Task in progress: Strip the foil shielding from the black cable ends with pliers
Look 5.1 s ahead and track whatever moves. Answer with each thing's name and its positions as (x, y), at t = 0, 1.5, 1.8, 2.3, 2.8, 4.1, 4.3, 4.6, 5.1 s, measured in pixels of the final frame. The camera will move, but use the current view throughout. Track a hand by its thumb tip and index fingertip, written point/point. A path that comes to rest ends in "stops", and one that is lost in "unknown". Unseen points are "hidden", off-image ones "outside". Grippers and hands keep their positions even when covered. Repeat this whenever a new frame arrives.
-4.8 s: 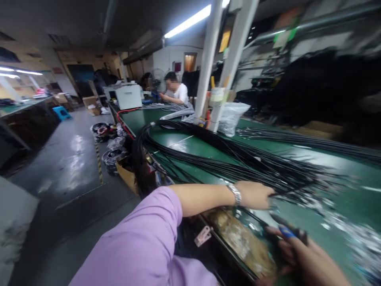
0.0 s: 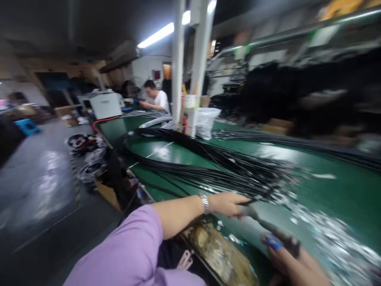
small bunch of black cables: (249, 202) (240, 203) (244, 207) (246, 209) (241, 202) (243, 206) (243, 212) (244, 216) (243, 206)
pliers with red strap: hidden (269, 232) (272, 233) (271, 232) (270, 233) (279, 244) (277, 244) (283, 242) (286, 243)
left hand: (251, 216)/(248, 218) (247, 212)/(239, 211) (243, 212)/(236, 212) (240, 212)/(238, 213) (262, 217)/(243, 216) (260, 227)/(241, 221) (261, 234)/(244, 225) (256, 238)/(242, 231) (260, 223)/(245, 220)

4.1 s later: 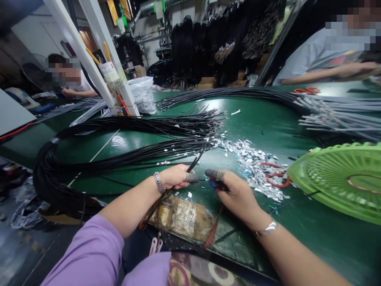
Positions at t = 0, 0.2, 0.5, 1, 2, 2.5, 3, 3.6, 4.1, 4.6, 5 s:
small bunch of black cables: (190, 168) (192, 173) (194, 176) (191, 169) (193, 176) (191, 174) (189, 166) (193, 172) (194, 173) (193, 171) (196, 179)
left hand: (205, 179)/(193, 182) (207, 184)/(195, 184) (205, 189)/(196, 189) (204, 177)/(195, 179) (200, 185)/(196, 187) (204, 181)/(197, 183) (206, 169)/(195, 175) (205, 181)/(197, 179) (202, 181)/(197, 183) (209, 179)/(197, 182) (204, 186)/(196, 187)
right hand: (219, 186)/(204, 178) (219, 190)/(205, 181) (208, 184)/(210, 181) unknown

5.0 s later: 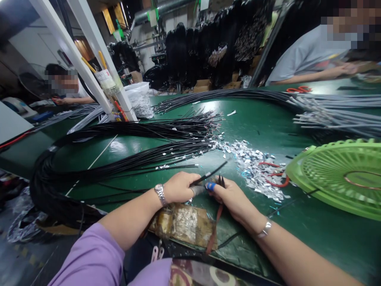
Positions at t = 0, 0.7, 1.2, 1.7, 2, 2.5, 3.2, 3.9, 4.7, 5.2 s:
small bunch of black cables: (196, 182) (193, 175) (199, 177) (193, 176) (196, 182) (190, 171) (194, 175) (189, 170) (195, 183) (191, 172)
pliers with red strap: (221, 184) (221, 186) (226, 183) (225, 183) (221, 186) (231, 181) (228, 179) (225, 182) (220, 184) (228, 177)
left hand: (204, 189)/(196, 191) (205, 186)/(197, 186) (196, 182)/(195, 182) (203, 184)/(195, 188) (207, 195)/(198, 193) (207, 176)/(197, 181) (199, 181)/(194, 181) (205, 177)/(195, 182) (205, 195)/(198, 193) (210, 182)/(198, 185)
right hand: (203, 182)/(211, 189) (204, 185)/(207, 189) (205, 182)/(213, 187) (205, 183)/(215, 188) (210, 193)/(213, 192) (211, 178)/(213, 167) (207, 178)/(211, 172) (209, 179)/(210, 168) (205, 190)/(208, 186) (211, 174)/(207, 177)

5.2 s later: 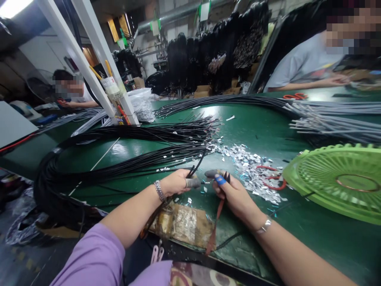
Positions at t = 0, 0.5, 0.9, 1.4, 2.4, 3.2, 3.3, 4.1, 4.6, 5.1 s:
pliers with red strap: (226, 180) (216, 186) (217, 189) (213, 190) (206, 194) (207, 201) (206, 202) (218, 179) (210, 184) (213, 182)
left hand: (209, 183)/(197, 186) (210, 187)/(196, 187) (203, 193)/(195, 191) (201, 196)/(193, 190) (197, 190)/(191, 186) (197, 197)/(189, 191) (198, 197)/(189, 191) (200, 180)/(195, 182) (198, 180)/(194, 182) (204, 174)/(194, 177)
right hand: (210, 176)/(206, 179) (202, 186)/(209, 194) (205, 191)/(207, 196) (205, 190)/(210, 200) (203, 192)/(211, 205) (206, 202)/(204, 208) (206, 203)/(204, 209) (205, 181)/(204, 176) (200, 185)/(203, 188) (209, 176)/(205, 185)

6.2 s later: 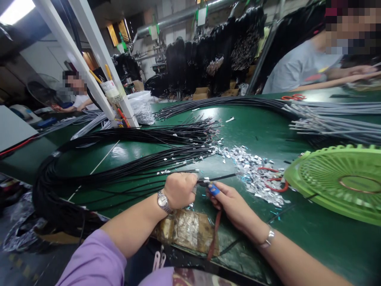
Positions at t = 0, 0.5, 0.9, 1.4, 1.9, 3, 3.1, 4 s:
small bunch of black cables: (199, 180) (198, 179) (195, 181) (198, 191) (196, 192) (186, 169) (187, 170) (192, 175)
pliers with red strap: (210, 188) (209, 194) (223, 188) (221, 189) (215, 187) (215, 187) (214, 187) (210, 185)
left hand: (188, 187)/(194, 182) (189, 183)/(193, 179) (195, 184)/(193, 185) (199, 194)/(194, 196) (208, 202)/(193, 200) (203, 171)/(193, 179) (204, 171)/(194, 178) (206, 180)/(196, 183)
right hand: (207, 184)/(208, 194) (204, 189)/(207, 195) (213, 186)/(208, 181) (213, 193)/(212, 193) (209, 198)/(209, 194) (208, 181)/(208, 188) (206, 183)/(205, 191) (204, 184)/(206, 194)

